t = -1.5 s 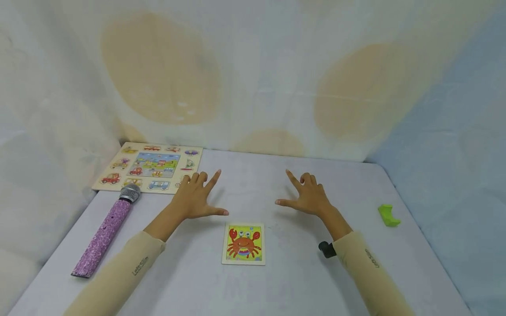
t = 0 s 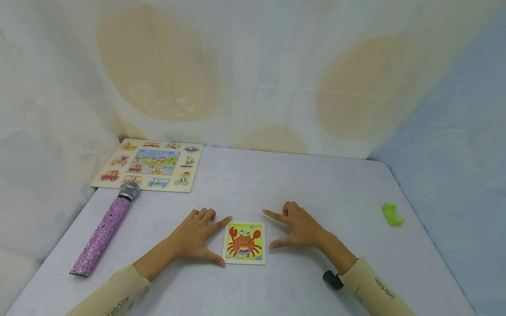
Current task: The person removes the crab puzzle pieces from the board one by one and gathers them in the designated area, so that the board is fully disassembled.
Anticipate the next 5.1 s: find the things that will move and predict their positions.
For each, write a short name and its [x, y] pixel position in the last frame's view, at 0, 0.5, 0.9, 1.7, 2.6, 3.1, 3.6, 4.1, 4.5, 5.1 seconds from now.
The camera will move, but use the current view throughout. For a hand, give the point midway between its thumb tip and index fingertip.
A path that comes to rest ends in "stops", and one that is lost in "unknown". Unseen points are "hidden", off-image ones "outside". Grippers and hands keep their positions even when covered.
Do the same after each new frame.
right hand: [267, 229] [249, 238] [238, 240] [236, 234] [236, 236] [235, 235] [235, 233] stops

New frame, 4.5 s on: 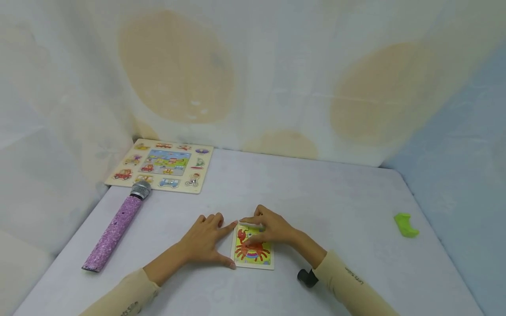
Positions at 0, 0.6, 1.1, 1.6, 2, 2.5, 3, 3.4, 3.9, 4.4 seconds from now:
puzzle piece with red crab claw on yellow: [242, 234] [242, 234] [242, 234] [242, 234] [243, 233] [243, 232] [256, 223] [283, 212] [298, 202] [296, 201]
right hand: [244, 231] [242, 234] [240, 235] [239, 235] [244, 231] [245, 231] [257, 224] [283, 214] [299, 204] [297, 202]

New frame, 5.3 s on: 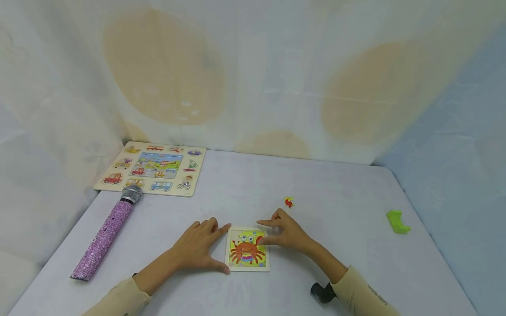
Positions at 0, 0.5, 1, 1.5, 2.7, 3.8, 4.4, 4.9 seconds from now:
puzzle piece with crab eyes: [247, 237] [247, 237] [247, 237] [247, 237] [250, 235] [250, 233] [270, 224] [305, 207]
left hand: [232, 247] [232, 247] [232, 247] [234, 249] [242, 261] [232, 248] stops
right hand: [259, 233] [254, 241] [253, 241] [254, 240] [256, 235] [252, 233] [273, 225] [309, 208]

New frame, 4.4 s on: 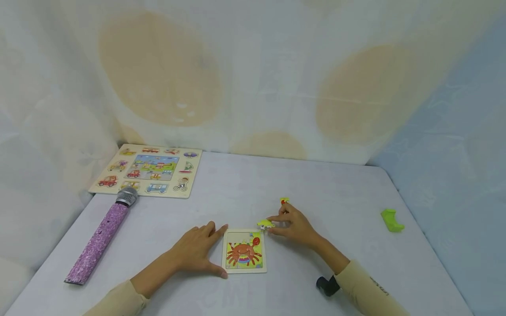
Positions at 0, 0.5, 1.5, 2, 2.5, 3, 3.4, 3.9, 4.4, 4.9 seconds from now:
puzzle piece with crab eyes: [266, 225] [300, 207] [304, 203] stops
left hand: [229, 250] [229, 249] [229, 249] [229, 249] [229, 249] [229, 249] [229, 248] [249, 267] [252, 265] [240, 255]
right hand: [269, 226] [305, 208] [302, 204] [273, 228] [261, 243] [260, 245] [257, 243] [257, 242] [258, 240] [255, 238]

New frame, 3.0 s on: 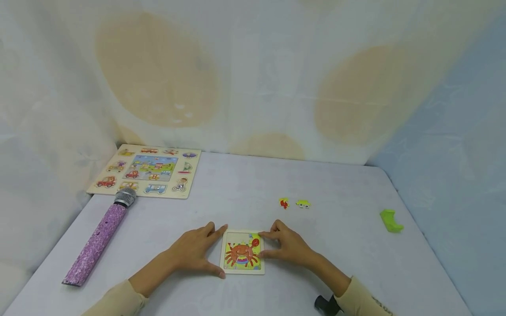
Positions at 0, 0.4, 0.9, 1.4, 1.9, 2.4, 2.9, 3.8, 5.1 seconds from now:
puzzle piece with red claw and blue bubble: [255, 241] [254, 240] [254, 240] [254, 240] [253, 240] [251, 240] [252, 240] [269, 234] [325, 206]
left hand: [228, 250] [228, 249] [248, 268] [251, 266] [238, 256] [229, 248] stops
right hand: [259, 246] [256, 243] [256, 243] [257, 241] [254, 239] [252, 240] [252, 241] [269, 236] [325, 205]

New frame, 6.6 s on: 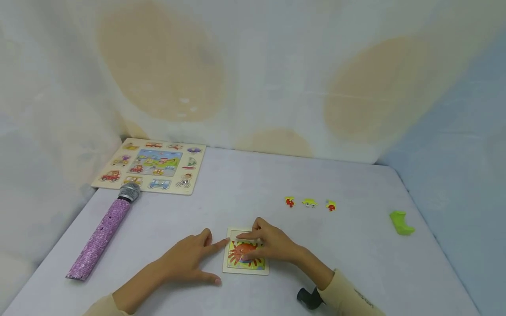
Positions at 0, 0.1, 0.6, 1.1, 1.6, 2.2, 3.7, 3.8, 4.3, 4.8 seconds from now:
left hand: [227, 260] [227, 265] [227, 275] [226, 272] [227, 271] [227, 271] [232, 250] stops

